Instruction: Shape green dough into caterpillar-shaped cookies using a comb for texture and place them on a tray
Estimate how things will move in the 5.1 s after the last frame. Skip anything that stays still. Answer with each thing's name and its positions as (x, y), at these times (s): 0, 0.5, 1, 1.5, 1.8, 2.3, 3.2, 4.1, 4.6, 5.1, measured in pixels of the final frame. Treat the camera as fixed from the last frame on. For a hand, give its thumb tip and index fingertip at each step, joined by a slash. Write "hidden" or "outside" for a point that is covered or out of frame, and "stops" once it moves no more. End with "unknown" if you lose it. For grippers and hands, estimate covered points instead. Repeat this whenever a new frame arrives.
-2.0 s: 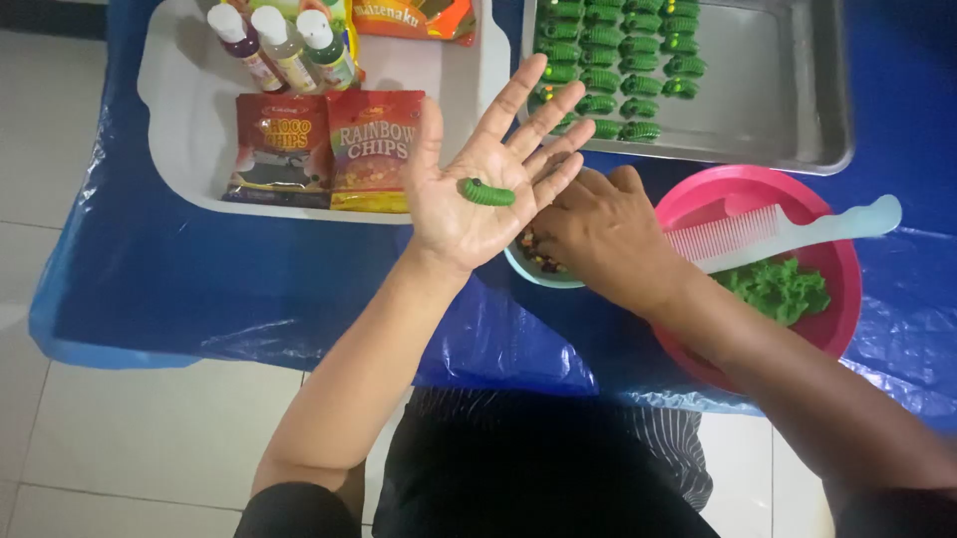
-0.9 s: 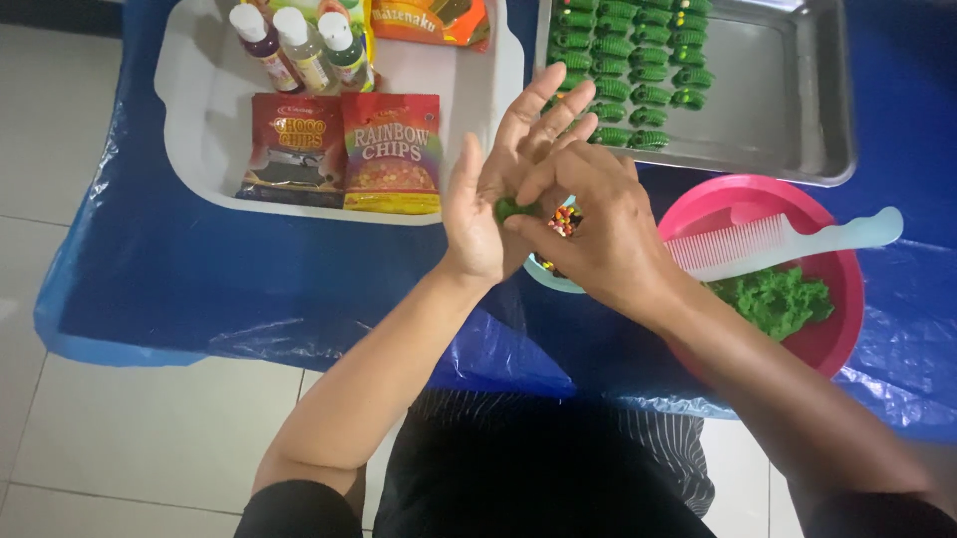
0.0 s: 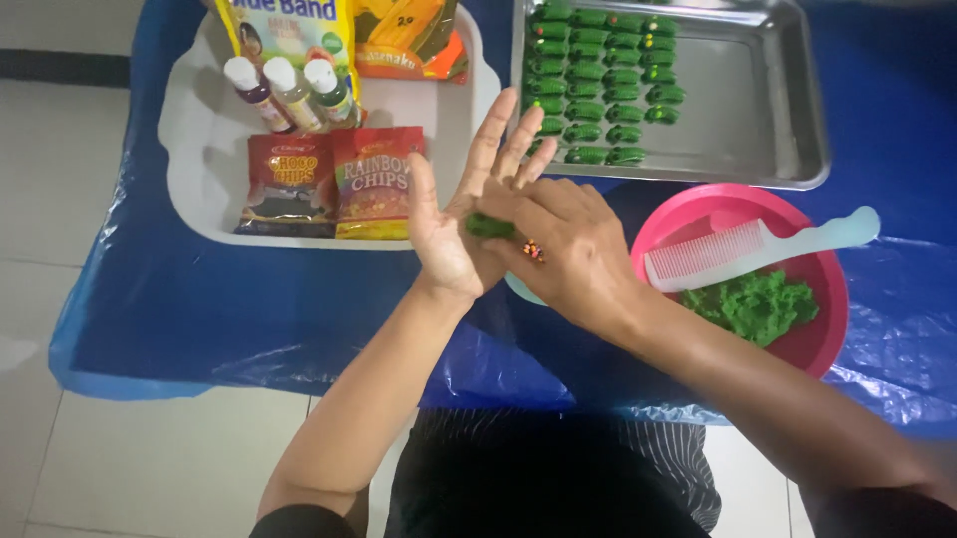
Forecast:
green ridged caterpillar cookie: (490, 227) (563, 172) (666, 127) (662, 126) (661, 125) (671, 134) stops
left hand: (417, 157)/(506, 100) (419, 151)/(514, 95) (417, 144)/(513, 96) (421, 130)/(517, 87) (426, 130)/(519, 89) (432, 142)/(521, 97) (575, 162)/(660, 130) (745, 180)/(796, 157) (769, 216)/(774, 144) (719, 187)/(772, 159)
right hand: (504, 231)/(485, 203) (560, 180)/(552, 151) (669, 122)/(669, 111) (690, 128)/(692, 108) (693, 127)/(683, 122) (741, 114)/(747, 103) (716, 341)/(732, 321) (741, 263)/(762, 241) (798, 271)/(811, 251) (763, 285)/(792, 249)

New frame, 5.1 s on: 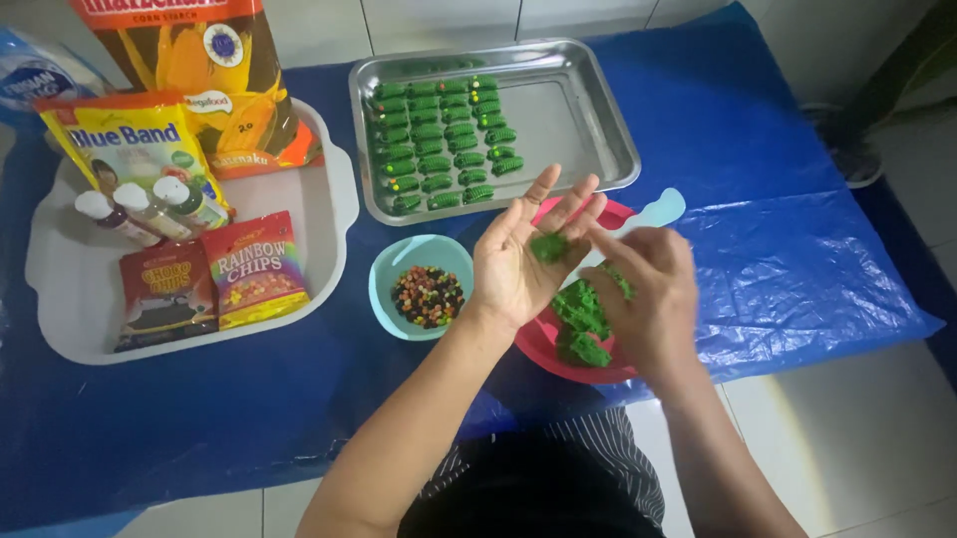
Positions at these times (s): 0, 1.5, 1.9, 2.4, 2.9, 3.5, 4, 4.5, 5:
small green dough piece: (549, 247) (553, 245) (548, 252) (543, 261) (537, 270) (544, 263) (549, 258) (561, 270) (549, 260)
left hand: (519, 198)/(553, 167) (559, 214)/(550, 171) (532, 200)/(588, 189) (523, 213)/(589, 174) (489, 206)/(562, 178) (577, 235)/(577, 183) (536, 207)/(568, 184) (583, 246)/(587, 184) (564, 228)/(568, 179)
right hand: (584, 268)/(591, 233) (608, 291)/(613, 291) (532, 312)/(553, 189) (509, 285)/(509, 156) (534, 298)/(547, 260) (582, 266)/(590, 261) (634, 282)/(629, 282) (582, 268)/(591, 270) (631, 276)/(622, 279)

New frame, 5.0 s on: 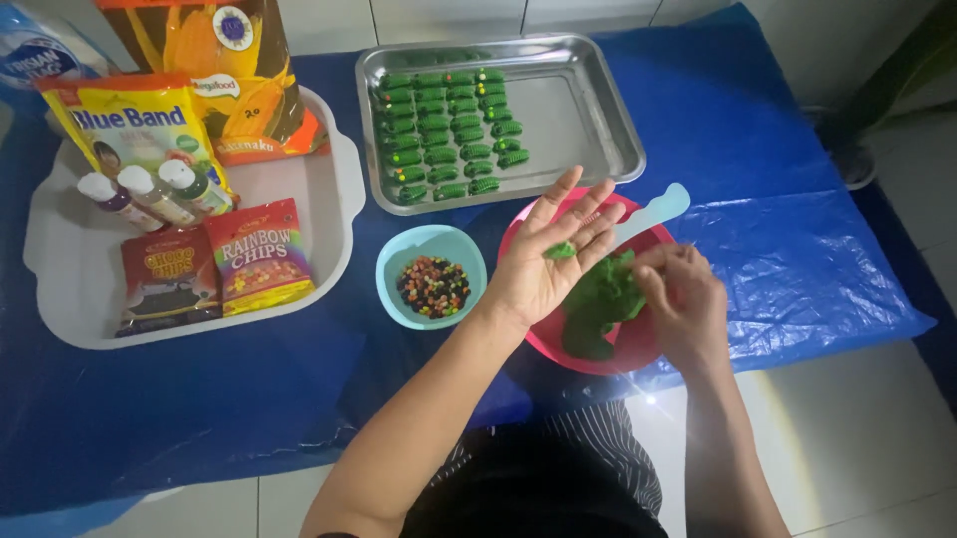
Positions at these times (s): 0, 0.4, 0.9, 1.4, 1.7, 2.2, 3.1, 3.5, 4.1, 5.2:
small green dough piece: (559, 251) (556, 249) (550, 249) (543, 248) hidden hidden hidden (543, 249) hidden (533, 238)
left hand: (575, 218)/(579, 170) (546, 201)/(568, 174) (549, 199)/(565, 168) (505, 187)/(568, 166) (512, 184)/(583, 170) (487, 202)/(576, 175) (468, 207)/(547, 187) (465, 196)/(563, 174) (463, 200)/(516, 182) (457, 188)/(555, 169)
right hand: (638, 269)/(630, 271) (625, 277)/(629, 255) (546, 301)/(552, 241) (557, 291)/(555, 248) (510, 286)/(520, 184) (504, 330)/(463, 208) (509, 224)/(491, 113) (517, 187)/(503, 88) (460, 315)/(425, 198) (492, 180)/(504, 64)

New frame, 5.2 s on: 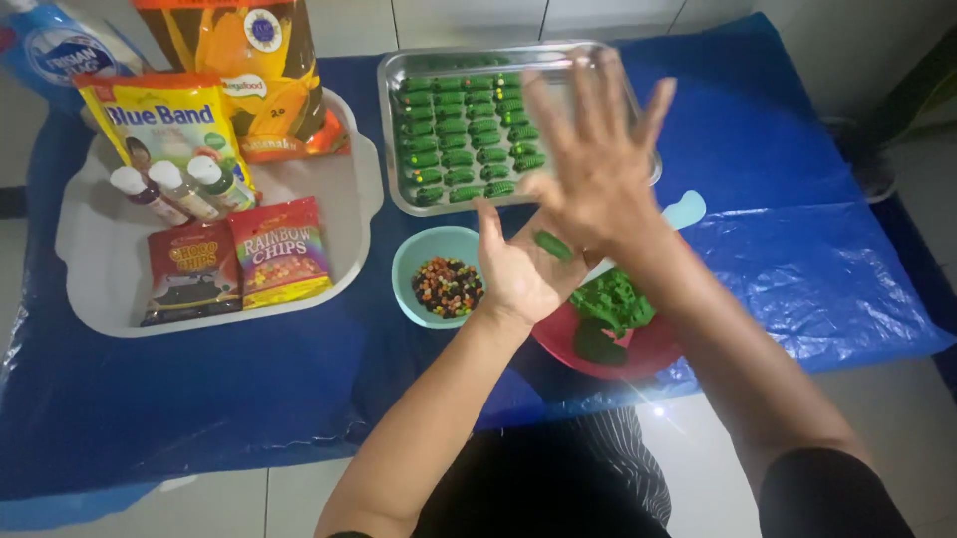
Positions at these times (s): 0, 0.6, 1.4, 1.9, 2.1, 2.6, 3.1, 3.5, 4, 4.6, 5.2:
small green dough piece: (553, 245) (553, 243) (553, 239) (588, 204) (598, 195) (625, 168) (597, 251) (588, 258) (591, 248) (593, 236) (581, 224)
pale blue plastic comb: (673, 217) (673, 217) (673, 217) (673, 217) (622, 260) (668, 249) (639, 267) (611, 266) (590, 258) (612, 264) (572, 251)
left hand: (480, 194)/(578, 179) (492, 202)/(574, 182) (537, 212)/(558, 172) (484, 191)/(520, 146) (474, 190)/(513, 143) (531, 220)/(534, 172) (523, 219)/(585, 191) (517, 222)/(586, 203) (513, 219)/(592, 200) (539, 217)/(606, 206) (516, 209)/(574, 183)
right hand: (517, 187)/(532, 75) (502, 238)/(493, 148) (564, 254)/(566, 220) (585, 217)/(589, 202) (577, 234)/(557, 210) (626, 185)/(634, 162) (594, 264)/(605, 251) (573, 202)/(589, 135) (561, 197)/(580, 126) (577, 165)/(595, 106) (590, 249)/(591, 217)

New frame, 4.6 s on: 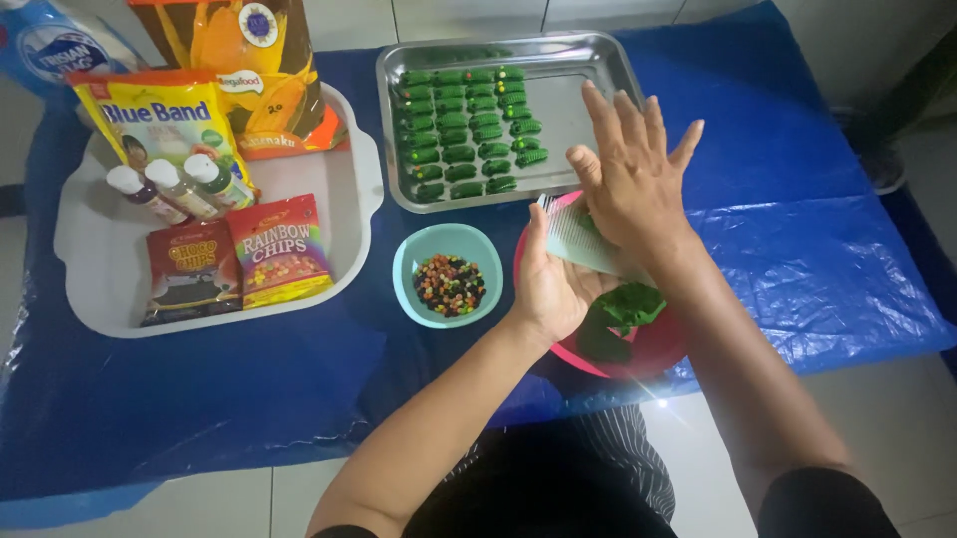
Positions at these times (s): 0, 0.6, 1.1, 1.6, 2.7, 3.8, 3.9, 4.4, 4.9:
small green dough piece: (589, 223) (577, 211) (632, 195) (606, 208) (359, 226) (376, 241) (380, 243) (381, 243) (367, 243)
pale blue plastic comb: (606, 251) (571, 238) (625, 235) (632, 259) (621, 256) stops
left hand: (534, 204)/(602, 191) (511, 197)/(570, 168) (551, 204)/(581, 174) (480, 195)/(512, 154) (335, 188)/(349, 144) (362, 210)/(371, 154) (364, 211)/(378, 156) (358, 202)/(389, 158) (332, 203)/(380, 161)
right hand: (571, 150)/(590, 88) (586, 236)/(587, 203) (650, 210)/(643, 201) (621, 211)/(616, 212) (454, 272)/(460, 278) (429, 261)/(423, 257) (420, 249)/(409, 241) (374, 230)/(370, 224) (365, 244)/(353, 238)

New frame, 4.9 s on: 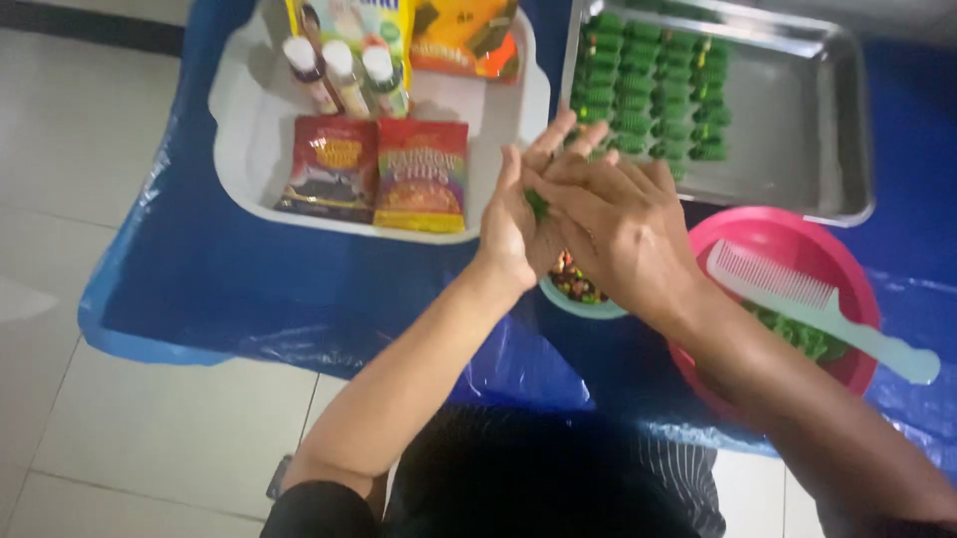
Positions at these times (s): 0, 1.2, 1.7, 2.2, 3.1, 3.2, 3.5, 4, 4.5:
small green dough piece: (537, 203) (530, 192) (522, 192) (521, 191) (537, 197) (538, 196) (657, 138) (716, 169) (707, 152)
left hand: (507, 145)/(571, 113) (471, 127)/(544, 92) (464, 137)/(530, 102) (461, 140)/(530, 98) (448, 143)/(535, 96) (449, 142)/(538, 94) (453, 137)/(538, 94) (462, 133)/(547, 96) (465, 137)/(548, 101)
right hand: (549, 207)/(539, 197) (557, 253)/(565, 247) (538, 203)/(548, 203) (524, 191)/(536, 195) (530, 216)/(553, 190) (536, 212)/(553, 190) (643, 155)/(652, 127) (728, 171)/(729, 158) (718, 174)/(722, 151)

